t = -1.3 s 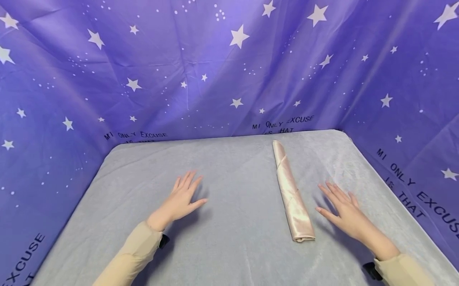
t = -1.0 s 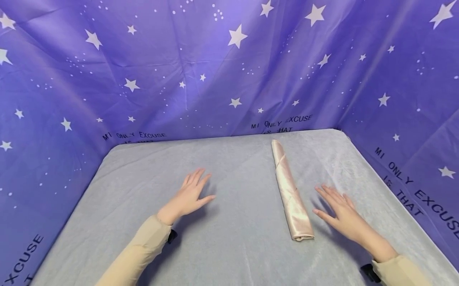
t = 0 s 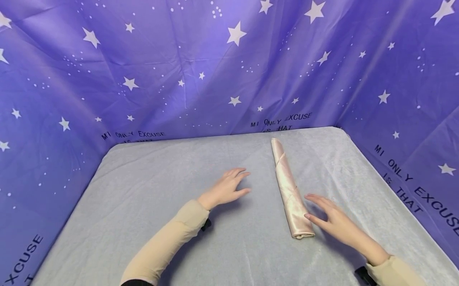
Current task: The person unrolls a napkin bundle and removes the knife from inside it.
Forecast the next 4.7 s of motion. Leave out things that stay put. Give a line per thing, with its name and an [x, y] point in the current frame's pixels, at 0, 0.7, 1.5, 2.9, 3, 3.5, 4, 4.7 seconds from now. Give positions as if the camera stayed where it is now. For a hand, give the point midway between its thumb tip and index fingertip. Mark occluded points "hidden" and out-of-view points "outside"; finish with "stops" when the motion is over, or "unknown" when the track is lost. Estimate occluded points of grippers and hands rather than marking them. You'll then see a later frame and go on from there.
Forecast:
left hand: [254, 182] [280, 180] [293, 184] [293, 191] stops
right hand: [311, 207] [305, 212] [301, 218] [298, 226] [298, 225] [299, 226] [301, 232] [307, 228]

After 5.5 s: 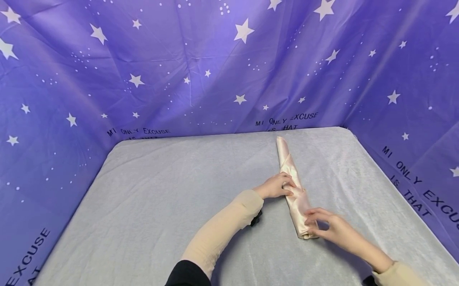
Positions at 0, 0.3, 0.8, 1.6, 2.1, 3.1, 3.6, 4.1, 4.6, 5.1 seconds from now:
right hand: [312, 230] [307, 230] [300, 233] [302, 230] [308, 222] [328, 217] [340, 217] [350, 216] [358, 216] [364, 220]

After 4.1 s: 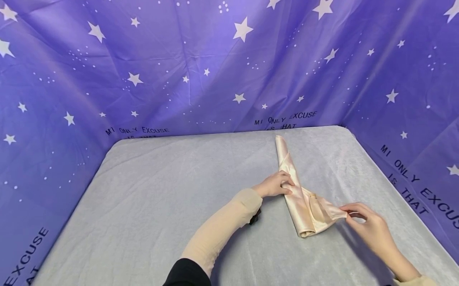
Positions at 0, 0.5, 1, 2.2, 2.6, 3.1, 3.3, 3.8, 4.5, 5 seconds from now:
right hand: [348, 214] [356, 214] [362, 218] [360, 223] [357, 218] [350, 221] [349, 223] [344, 229] [342, 230] [341, 227]

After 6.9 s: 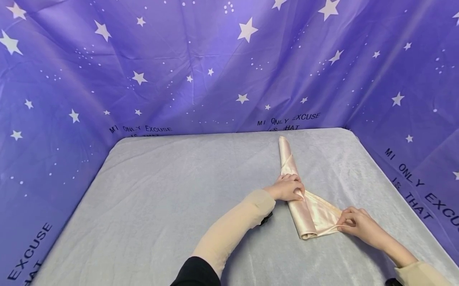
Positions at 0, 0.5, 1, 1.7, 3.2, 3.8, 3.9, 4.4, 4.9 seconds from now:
champagne satin napkin: [305, 204] [305, 204] [300, 204] [294, 203] stops
left hand: [307, 199] [306, 198] [295, 195] [279, 197] [287, 188] [290, 192] [290, 193] [289, 195] [287, 195]

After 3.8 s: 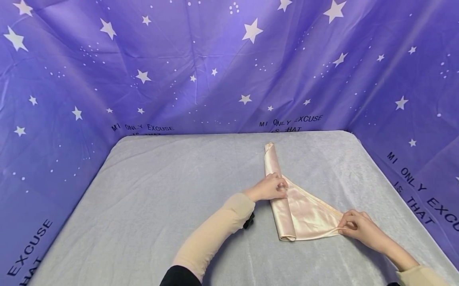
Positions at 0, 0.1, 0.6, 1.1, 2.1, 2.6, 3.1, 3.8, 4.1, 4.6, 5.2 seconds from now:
champagne satin napkin: [293, 204] [293, 204] [293, 204] [293, 204] [292, 204] [289, 203] [287, 203] [282, 202] stops
left hand: [291, 194] [291, 194] [291, 196] [288, 196] [284, 194] [276, 192] [267, 193] [259, 195] [258, 197] [262, 190] [272, 193]

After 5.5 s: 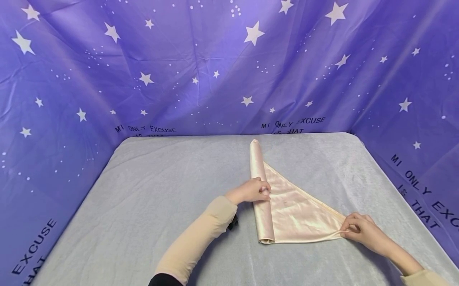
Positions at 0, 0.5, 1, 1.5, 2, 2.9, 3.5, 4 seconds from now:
left hand: [274, 197] [275, 198] [272, 199] [271, 198] [265, 195] [252, 195] [247, 195] [247, 196]

